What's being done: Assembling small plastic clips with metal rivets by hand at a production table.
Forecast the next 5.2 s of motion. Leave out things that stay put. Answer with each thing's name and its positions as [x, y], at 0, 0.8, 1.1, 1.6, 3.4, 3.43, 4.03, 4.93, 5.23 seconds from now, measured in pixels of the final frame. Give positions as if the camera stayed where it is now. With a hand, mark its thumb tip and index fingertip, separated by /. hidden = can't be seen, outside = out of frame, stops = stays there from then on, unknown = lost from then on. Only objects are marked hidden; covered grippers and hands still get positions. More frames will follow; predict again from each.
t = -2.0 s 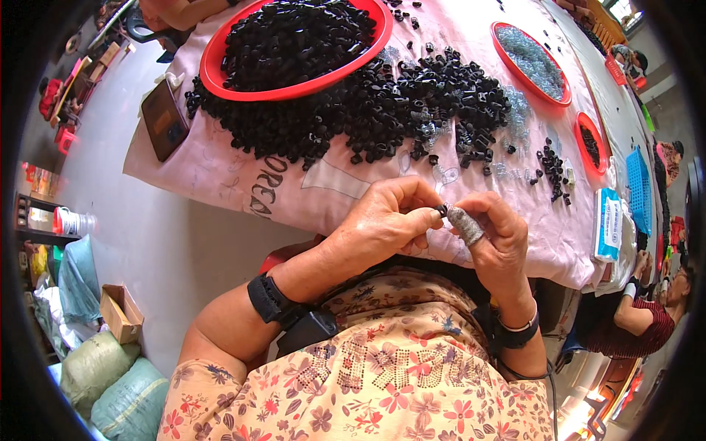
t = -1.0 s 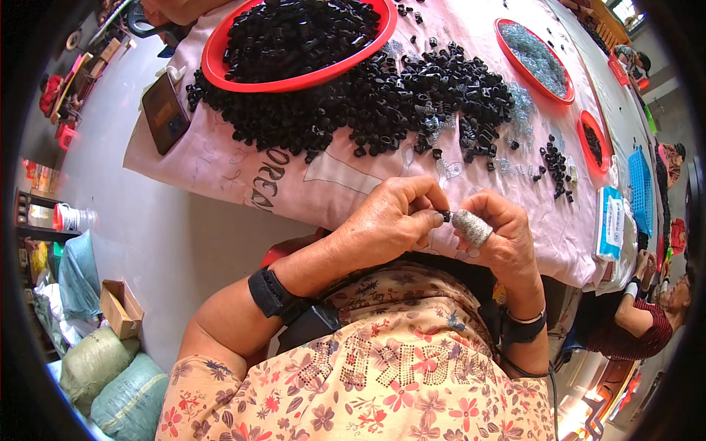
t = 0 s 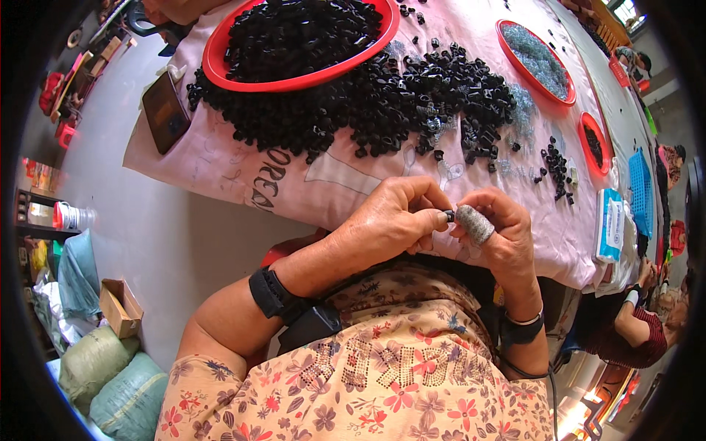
black plastic clip shell: [448, 216] [447, 207] [447, 206] [444, 204] [434, 194] stops
left hand: [447, 217]/[449, 215] [444, 207]/[447, 208] [444, 205]/[448, 207] [444, 203]/[446, 206] [433, 199]/[433, 196] [433, 199]/[433, 196] [434, 200]/[434, 198] stops
right hand: [463, 217]/[459, 205] [465, 223]/[456, 202] [464, 225]/[457, 204] [460, 226]/[454, 203] [487, 193]/[492, 170] [487, 193]/[492, 171] [490, 198]/[491, 180] [497, 202]/[493, 180] [481, 199]/[481, 181]

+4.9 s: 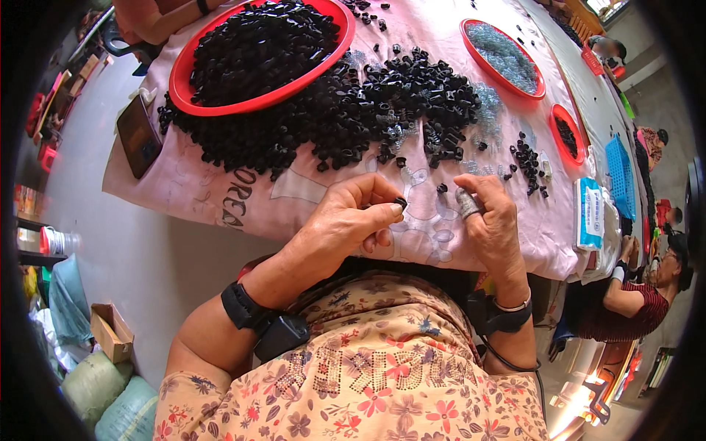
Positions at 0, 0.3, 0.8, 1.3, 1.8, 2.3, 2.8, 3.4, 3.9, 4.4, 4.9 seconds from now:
black plastic clip shell: [400, 203] [401, 205] [407, 213] [409, 215] [410, 215] [409, 215] [410, 216] [408, 209] [412, 213] [414, 224] [412, 222]
small black plastic clip insert: [442, 189] [441, 187] [432, 200] [419, 210] [416, 210] [414, 211] [414, 210] [412, 204] [416, 208] hidden hidden
left hand: [399, 208]/[402, 206] [400, 211]/[403, 208] [409, 218]/[409, 216] [410, 220]/[411, 217] [410, 222]/[411, 216] [411, 223]/[411, 217] [412, 219]/[412, 217] [406, 212]/[408, 215] [413, 217]/[412, 217] stops
right hand: [465, 202]/[459, 181] [449, 202]/[447, 183] [434, 214]/[438, 197] [426, 222]/[424, 202] [427, 222]/[420, 201] [422, 221]/[417, 205] [427, 227]/[414, 202] [413, 232]/[410, 192] [416, 232]/[415, 197] [410, 237]/[416, 206] [406, 239]/[421, 209]

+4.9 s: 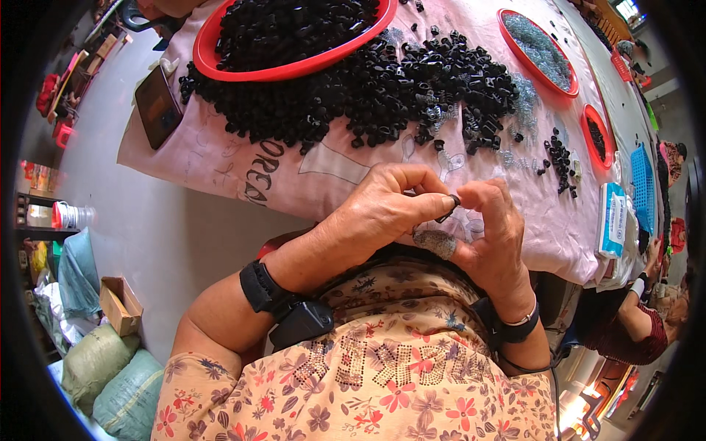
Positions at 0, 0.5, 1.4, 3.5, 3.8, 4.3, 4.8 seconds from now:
left hand: [454, 202]/[453, 207] [452, 214]/[448, 220] [455, 201]/[451, 223] outside/[572, 149] unknown
right hand: [441, 226]/[460, 195] [440, 230]/[467, 220] [441, 226]/[467, 224] [456, 214]/[463, 209] [455, 202]/[464, 202] [447, 209]/[455, 205] [450, 208]/[459, 194]

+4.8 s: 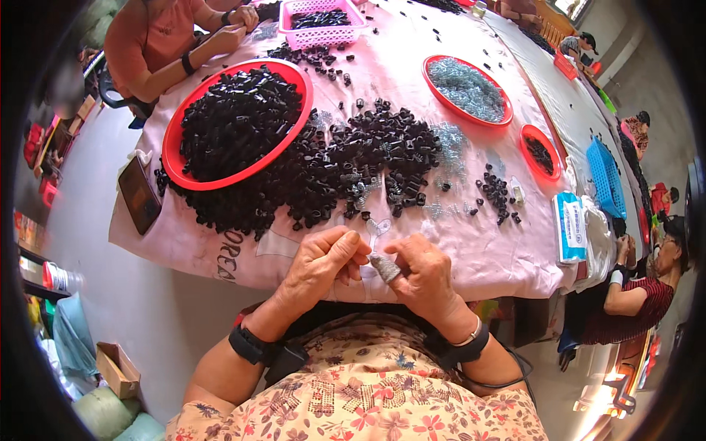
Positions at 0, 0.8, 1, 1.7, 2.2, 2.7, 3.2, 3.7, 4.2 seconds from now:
black plastic clip shell: hidden [415, 195] [415, 195] [413, 193] [403, 212] [378, 251] [374, 255] [368, 249] [365, 247]
left hand: [354, 233]/[366, 253] [365, 244]/[373, 257] [365, 243]/[372, 256] [366, 244]/[372, 257] [365, 244]/[371, 255] [366, 247]/[376, 245] [376, 268]/[382, 251] [367, 251]/[372, 250] [363, 247]/[370, 248]
right hand: [386, 265]/[390, 251] [409, 238]/[404, 215] [434, 242]/[430, 223] [427, 204]/[425, 190] [414, 225]/[418, 211] [387, 263]/[397, 229] [382, 269]/[398, 221] [443, 231]/[441, 213] [439, 235]/[435, 223]

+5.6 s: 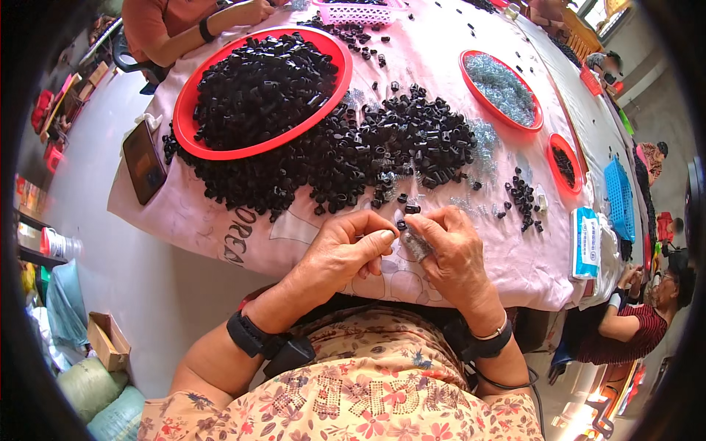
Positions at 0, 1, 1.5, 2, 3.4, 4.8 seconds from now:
black plastic clip shell: hidden [392, 237] [395, 241] [402, 248] [384, 223] [389, 232]
small black plastic clip insert: [402, 225] [402, 225] [402, 225] [402, 225] [405, 232] [445, 231]
left hand: [389, 235]/[397, 236] [393, 244]/[400, 239] [397, 250]/[402, 243] [403, 256]/[408, 248] [387, 228]/[392, 226] [392, 238]/[396, 237]
right hand: [424, 246]/[414, 219] [448, 244]/[439, 220] [431, 251]/[427, 238] [417, 252]/[416, 239] [414, 250]/[409, 223] [454, 241]/[452, 227]

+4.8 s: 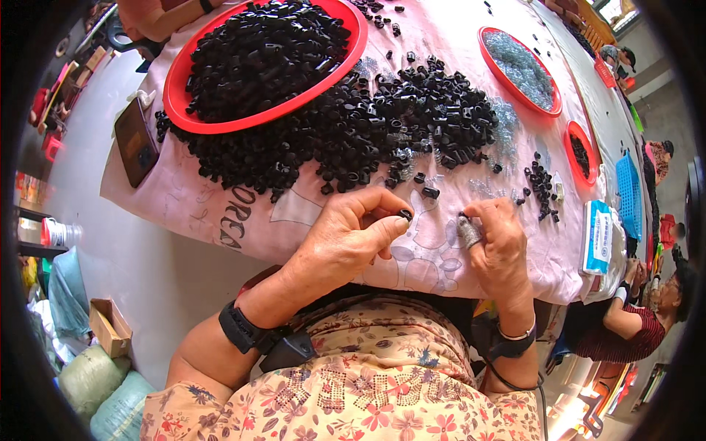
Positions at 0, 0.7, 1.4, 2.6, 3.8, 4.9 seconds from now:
black plastic clip shell: [405, 215] [419, 236] stops
small black plastic clip insert: [464, 216] [436, 233] [427, 237] [429, 234] [425, 230] hidden
left hand: [408, 223]/[412, 221] [418, 243]/[425, 236] [419, 249]/[424, 242] [420, 246]/[426, 241] [419, 238]/[424, 240] [422, 245]/[426, 242]
right hand: [471, 226]/[470, 211] [445, 248]/[440, 222] [443, 250]/[432, 223] [443, 251]/[433, 224] [425, 256]/[425, 218] [417, 260]/[424, 224]

